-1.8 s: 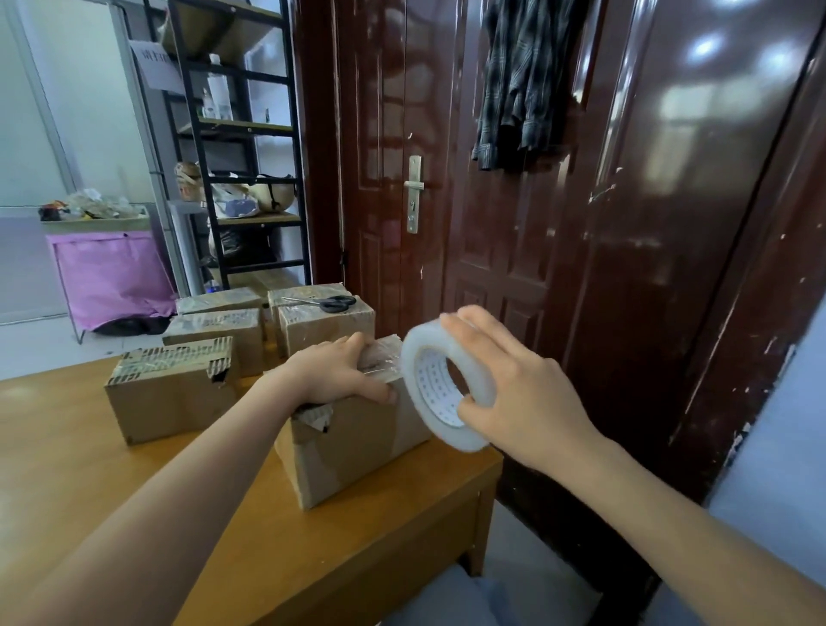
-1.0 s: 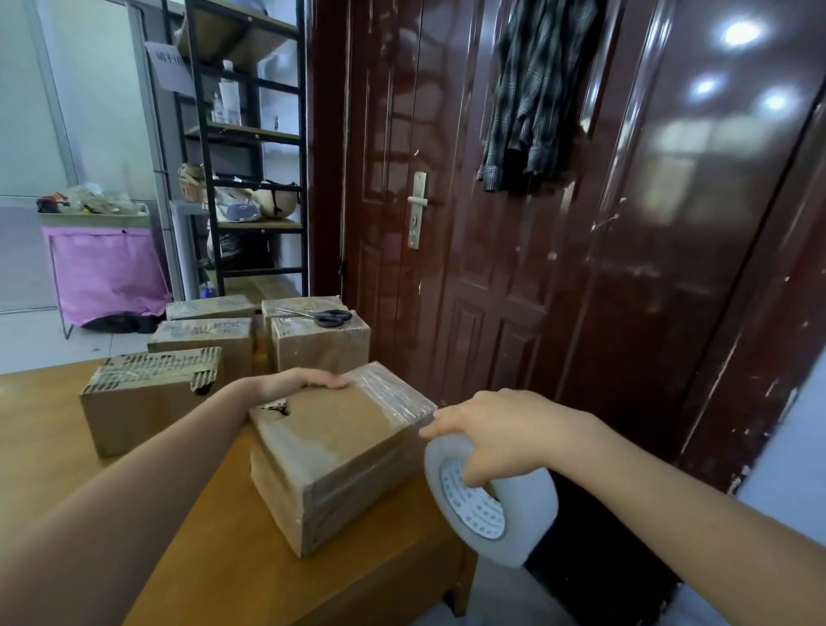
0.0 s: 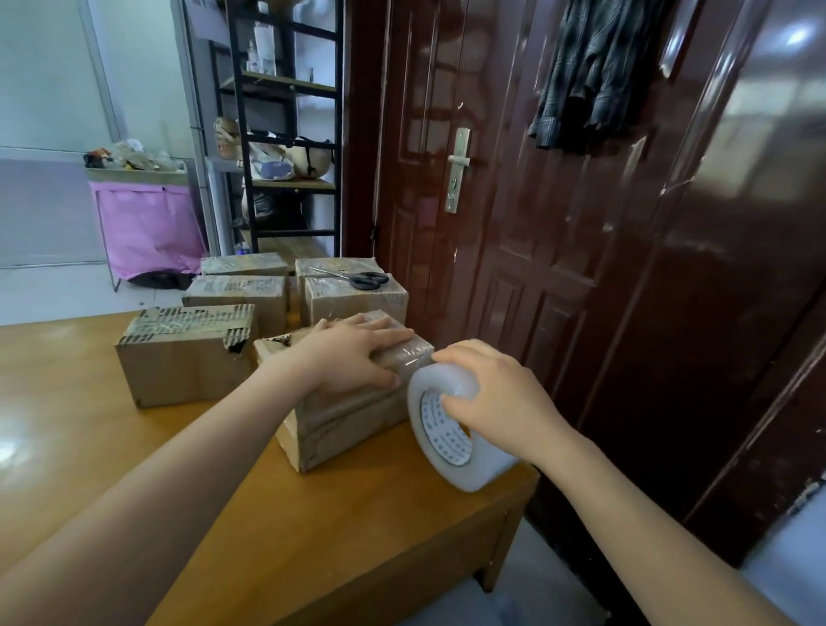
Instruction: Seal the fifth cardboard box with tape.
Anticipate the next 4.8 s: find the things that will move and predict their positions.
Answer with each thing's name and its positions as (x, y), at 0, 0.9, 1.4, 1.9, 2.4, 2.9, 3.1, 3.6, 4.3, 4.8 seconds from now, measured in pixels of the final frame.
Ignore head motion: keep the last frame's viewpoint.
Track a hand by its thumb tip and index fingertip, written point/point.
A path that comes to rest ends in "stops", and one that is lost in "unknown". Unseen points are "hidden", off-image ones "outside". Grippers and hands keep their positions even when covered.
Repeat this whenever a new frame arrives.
brown cardboard box with a torn corner: (342, 398) (340, 390) (343, 375) (343, 374) (328, 359) (332, 351) (332, 347) (336, 344) stops
black-handled scissors: (355, 278) (355, 278) (355, 278) (347, 278) (349, 277) (365, 272) (402, 244) (484, 331) (473, 355) (471, 352)
left hand: (403, 378)/(416, 324) (399, 370)/(415, 318) (395, 363)/(406, 315) (405, 342)/(410, 310) (421, 341)/(413, 332) stops
right hand: (441, 390)/(426, 349) (428, 375)/(432, 362) (384, 313)/(406, 327) (360, 281)/(378, 285) (364, 275)/(378, 268) (391, 271)/(392, 260) (413, 259)/(419, 250) (488, 360)/(505, 325) (473, 357)/(493, 336) (480, 345)/(493, 331)

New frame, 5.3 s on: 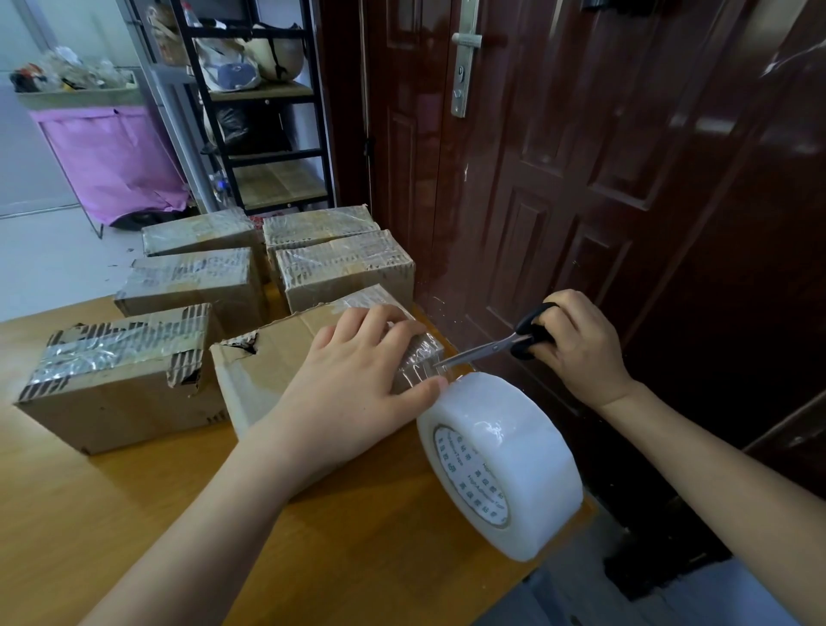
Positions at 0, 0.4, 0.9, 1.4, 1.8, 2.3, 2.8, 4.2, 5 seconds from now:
brown cardboard box with a torn corner: (320, 387) (320, 388) (317, 388) (310, 378) (310, 385) (319, 403) (324, 406) (327, 392) (346, 434)
roll of clear packing tape: (499, 465) (499, 465) (499, 465) (499, 465) (499, 465) (494, 463) (497, 471) (518, 495) (571, 516)
black-handled scissors: (506, 343) (505, 345) (527, 252) (356, 249) stops
left hand: (448, 377)/(433, 314) (449, 378)/(434, 315) (446, 379)/(432, 316) (442, 377)/(429, 317) (442, 378)/(427, 318) (446, 385)/(428, 323) (430, 344)/(430, 329) (431, 354)/(424, 318) (484, 377)/(459, 357)
right hand: (521, 335)/(536, 318) (519, 343)/(534, 318) (508, 263)/(530, 255) (359, 250)/(382, 233) (374, 267)/(406, 284) (460, 359)/(459, 375) (443, 374)/(441, 385) (476, 374)/(469, 395) (563, 389)/(552, 405)

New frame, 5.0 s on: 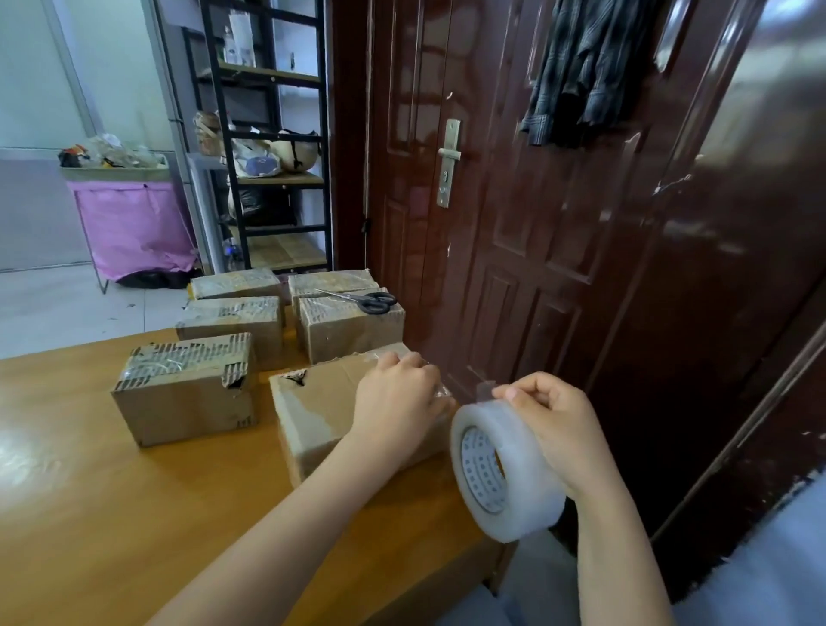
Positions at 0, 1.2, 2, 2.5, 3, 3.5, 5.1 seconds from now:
brown cardboard box with a torn corner: (355, 416) (429, 441) (435, 456) (434, 472) stops
roll of clear packing tape: (507, 470) (574, 452) (589, 458) (618, 447) (612, 385) (584, 297) (607, 439)
left hand: (452, 384)/(435, 373) (385, 466)/(434, 427) (503, 432)/(516, 393) (638, 384)/(559, 384) (548, 315)/(526, 342) (486, 290)/(477, 316) (353, 357)/(338, 380)
right hand: (504, 390)/(497, 400) (589, 392)/(576, 391) (599, 397)/(587, 398) (577, 358)/(582, 376) (627, 320)/(623, 270) (580, 326)/(660, 259) (635, 430)/(573, 383)

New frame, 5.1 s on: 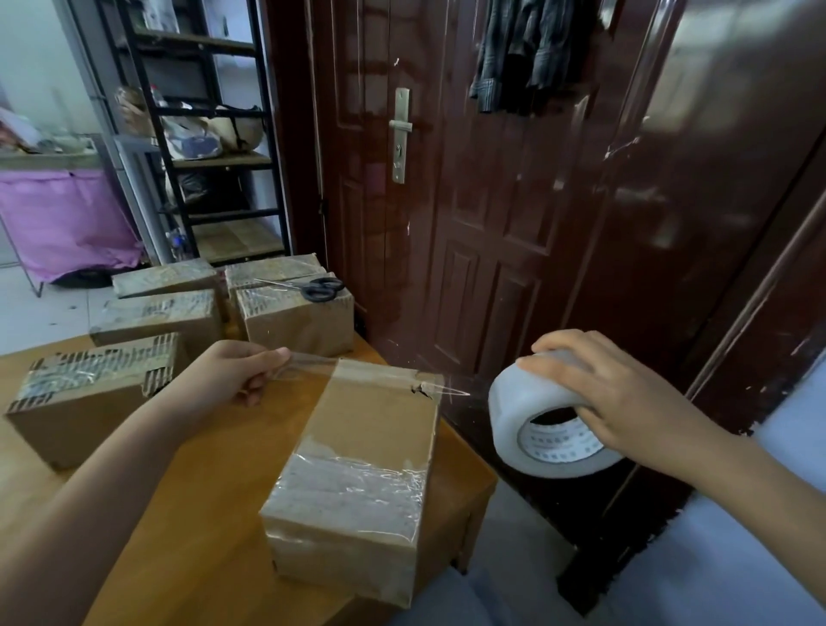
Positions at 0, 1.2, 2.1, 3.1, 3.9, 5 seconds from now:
brown cardboard box with a torn corner: (359, 475) (372, 474) (371, 462) (357, 461) (359, 478) (362, 505)
roll of clear packing tape: (555, 416) (498, 427) (454, 329) (446, 315) (506, 412) (525, 451)
left hand: (290, 350)/(277, 376) (331, 419)/(318, 408) (449, 416)/(403, 354) (423, 403)/(356, 341) (345, 415)/(345, 406) (413, 435)/(397, 352)
right hand: (585, 402)/(521, 360) (521, 427)/(458, 401) (418, 279)/(385, 278) (486, 329)/(442, 248) (508, 380)/(426, 355) (548, 416)/(462, 385)

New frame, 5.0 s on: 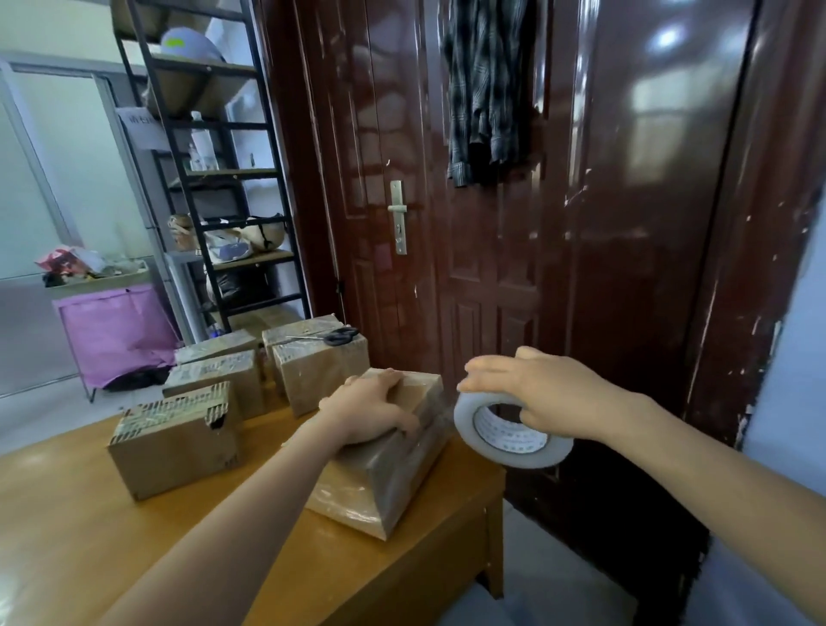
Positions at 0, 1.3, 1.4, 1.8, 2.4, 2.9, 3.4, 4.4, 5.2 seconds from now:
brown cardboard box with a torn corner: (377, 452) (335, 437) (333, 437) (340, 435) (345, 456) (344, 461) (339, 431) (333, 434) (335, 456)
roll of clear packing tape: (512, 426) (406, 358) (411, 363) (504, 437) (467, 433) (452, 442) (409, 340) (425, 416) (466, 414)
left hand: (421, 427)/(404, 370) (377, 416)/(358, 340) (372, 412)/(360, 344) (375, 405)/(364, 353) (346, 409)/(348, 390) (400, 431)/(374, 371) (368, 388)/(361, 390) (367, 411)/(326, 354) (352, 394)/(347, 423)
right hand: (527, 395)/(453, 379) (419, 372)/(431, 316) (432, 382)/(419, 322) (511, 414)/(437, 387) (461, 417)/(404, 400) (457, 439)/(418, 376) (372, 307)/(368, 294) (434, 409)/(398, 347) (446, 402)/(387, 373)

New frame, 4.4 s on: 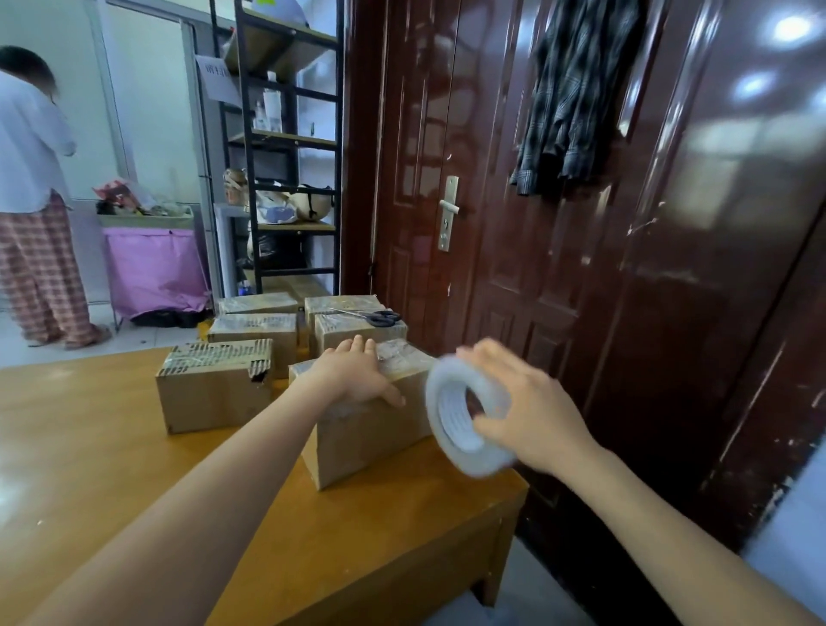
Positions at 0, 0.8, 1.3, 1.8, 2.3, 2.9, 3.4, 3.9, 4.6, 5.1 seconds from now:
brown cardboard box with a torn corner: (365, 413) (371, 434) (366, 448) (370, 448) (372, 440) (384, 446) (369, 452) (365, 455) (374, 435) (363, 431)
roll of clear packing tape: (470, 416) (518, 423) (464, 369) (526, 481) (519, 426) (536, 458) (499, 395) (496, 393) (549, 461) (504, 451)
left hand: (404, 398)/(371, 333) (401, 378)/(385, 405) (428, 410)/(405, 359) (428, 417)/(407, 371) (411, 376)/(394, 382) (410, 364)/(448, 369) (412, 376)/(403, 379) (432, 410)/(429, 350) (419, 376)/(413, 356) (384, 369)/(416, 344)
right hand: (480, 411)/(455, 342) (499, 407)/(442, 365) (470, 382)/(499, 316) (534, 481)/(477, 408) (504, 406)/(448, 354) (550, 454)/(490, 388) (497, 374)/(495, 335) (509, 405)/(502, 328) (544, 446)/(478, 407) (478, 429)/(436, 399)

